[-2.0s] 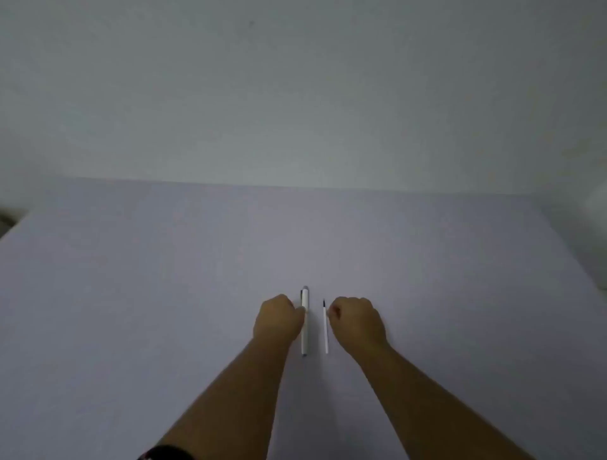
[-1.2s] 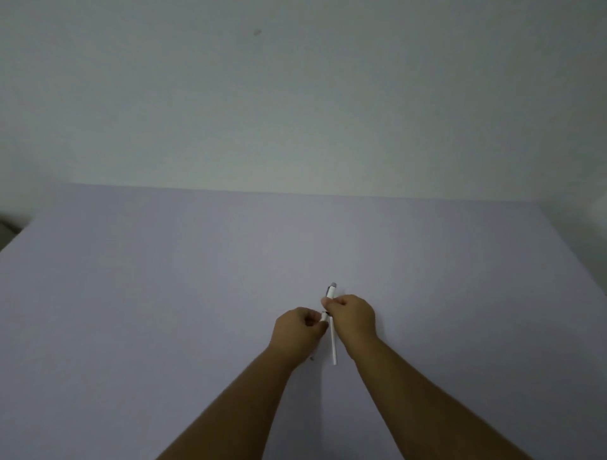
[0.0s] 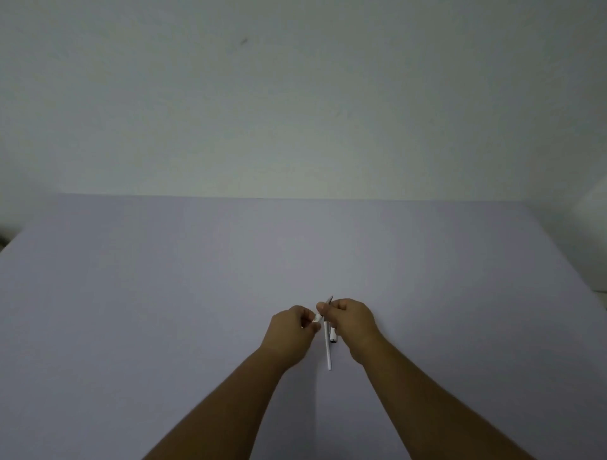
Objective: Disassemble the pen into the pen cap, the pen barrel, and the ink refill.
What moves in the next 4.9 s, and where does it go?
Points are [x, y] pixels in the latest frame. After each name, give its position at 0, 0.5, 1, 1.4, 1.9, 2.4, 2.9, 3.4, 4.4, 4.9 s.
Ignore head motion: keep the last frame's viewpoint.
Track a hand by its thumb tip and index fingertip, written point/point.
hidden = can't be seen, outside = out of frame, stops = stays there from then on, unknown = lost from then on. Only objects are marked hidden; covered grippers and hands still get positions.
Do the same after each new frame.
metal pen tip section: [327, 305] [328, 310] [329, 313] [333, 313] [336, 314] [336, 316] [343, 300] [352, 284] [340, 330] [340, 330]
left hand: [315, 317]/[313, 318] [314, 311]/[314, 311] [313, 309]/[314, 309] [317, 309]/[318, 310] [320, 310]/[321, 309] [321, 310]/[322, 310] [317, 307]/[318, 309] [319, 302]/[320, 308] [311, 315]/[313, 321] [325, 314]/[327, 320]
right hand: [317, 302]/[324, 318] [329, 312]/[326, 309] [326, 301]/[330, 312] [330, 315]/[331, 311] [333, 306]/[336, 314] [331, 308]/[334, 313] [341, 304]/[337, 296] [348, 284]/[347, 280] [342, 325]/[345, 322] [337, 306]/[335, 310]

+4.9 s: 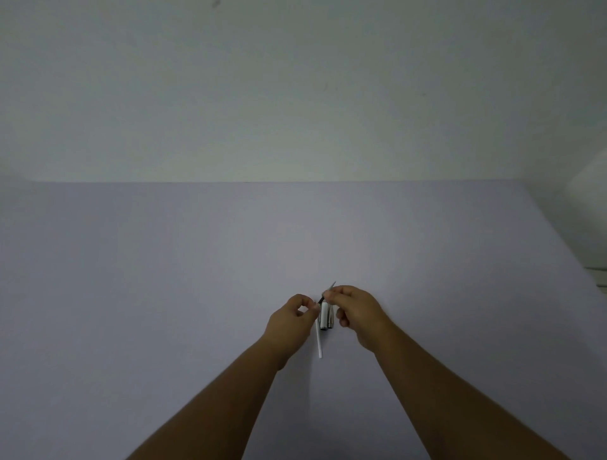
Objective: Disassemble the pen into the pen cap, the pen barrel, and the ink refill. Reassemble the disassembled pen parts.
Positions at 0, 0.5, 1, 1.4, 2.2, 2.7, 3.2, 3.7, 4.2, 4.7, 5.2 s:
white pen barrel: [310, 312] [294, 312] [293, 314] [290, 313] [268, 318] [272, 320] [274, 320] [279, 323] [301, 320] [310, 320] [297, 324]
metal pen tip section: [331, 317] [331, 317] [331, 317] [331, 317] [331, 317] [331, 317] [331, 317] [331, 317] [331, 317] [331, 317] [330, 304]
white ink refill: [318, 333] [318, 333] [318, 333] [318, 333] [320, 346] [315, 343] [310, 327] [305, 310] [316, 300] [318, 309] [304, 314]
clear ink refill with dark ink: [322, 299] [346, 325] [345, 325] hidden hidden hidden hidden hidden [349, 338] stops
left hand: [314, 302]/[316, 308] [293, 310]/[298, 309] [293, 313]/[295, 313] [290, 310]/[291, 310] [268, 315]/[270, 316] [273, 317]/[274, 318] [275, 317]/[276, 318] [280, 321]/[281, 320] [302, 320]/[304, 320] [310, 319]/[319, 313] [297, 323]/[303, 317]
right hand: [326, 294]/[324, 297] [341, 308]/[351, 322] [345, 302]/[351, 319] [327, 293]/[328, 299] [316, 301]/[317, 298] [319, 302]/[319, 300] [315, 299]/[320, 299] [313, 279]/[312, 285] [336, 278]/[329, 282] [352, 298]/[350, 306] [334, 303]/[340, 313]

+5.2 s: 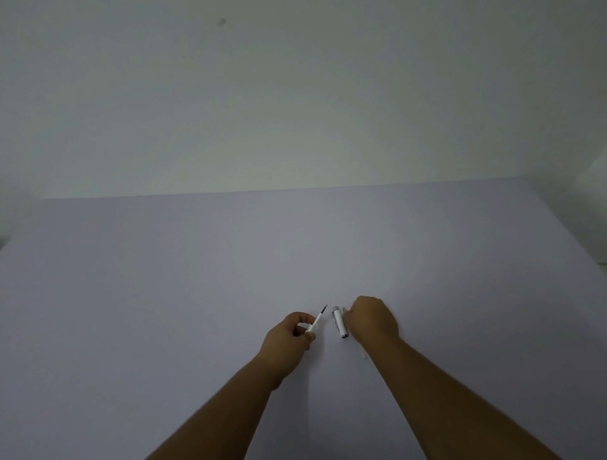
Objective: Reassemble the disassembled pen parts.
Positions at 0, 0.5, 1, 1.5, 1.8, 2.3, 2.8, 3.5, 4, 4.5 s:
white pen barrel: [311, 330] [322, 324] [337, 326] [343, 333] [343, 334] [346, 335] [354, 333] [347, 322] [349, 314] [343, 312]
metal pen tip section: [347, 310] [343, 297] [355, 317] [360, 328] [360, 329] [363, 329] [371, 328] [366, 311] [367, 305] [361, 301]
white ink refill: [318, 320] [331, 316] hidden hidden hidden hidden hidden hidden hidden hidden
left hand: [312, 329]/[317, 323] [324, 323]/[329, 317] [339, 325]/[336, 326] [344, 330]/[342, 333] [345, 332]/[344, 336] [348, 332]/[347, 334] [354, 330]/[355, 333] [349, 320]/[347, 323] [348, 312]/[348, 313] [342, 313]/[341, 309]
right hand: [347, 307]/[353, 318] [348, 289]/[343, 288] [346, 307]/[349, 313] [353, 314]/[353, 323] [353, 319]/[351, 324] [356, 321]/[357, 327] [359, 314]/[367, 332] [351, 305]/[350, 311] [354, 299]/[353, 310] [351, 298]/[345, 305]

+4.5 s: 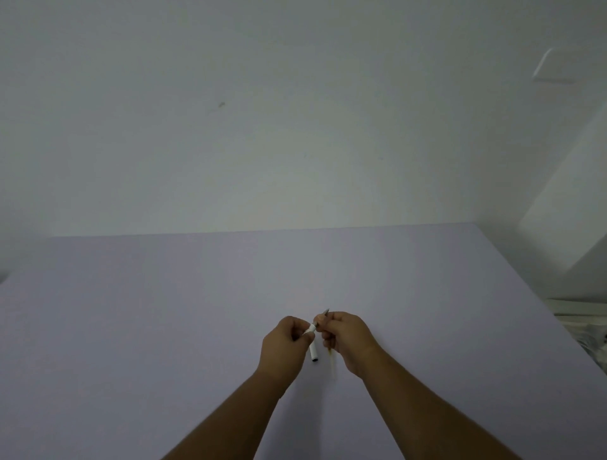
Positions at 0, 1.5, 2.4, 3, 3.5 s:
white pen barrel: [309, 330] [301, 362] [296, 360] [297, 366] [304, 371]
white pen cap: [314, 350] [322, 308] [307, 319] [300, 328] [302, 336]
metal pen tip section: [322, 318] [310, 328] hidden hidden hidden
left hand: [308, 330]/[308, 328] [307, 350]/[310, 352] [300, 347]/[305, 347] [300, 353]/[301, 355] [304, 357]/[300, 354]
right hand: [317, 318]/[311, 323] [322, 301]/[319, 304] [302, 314]/[299, 318] [334, 326]/[329, 337] [327, 356]/[324, 351]

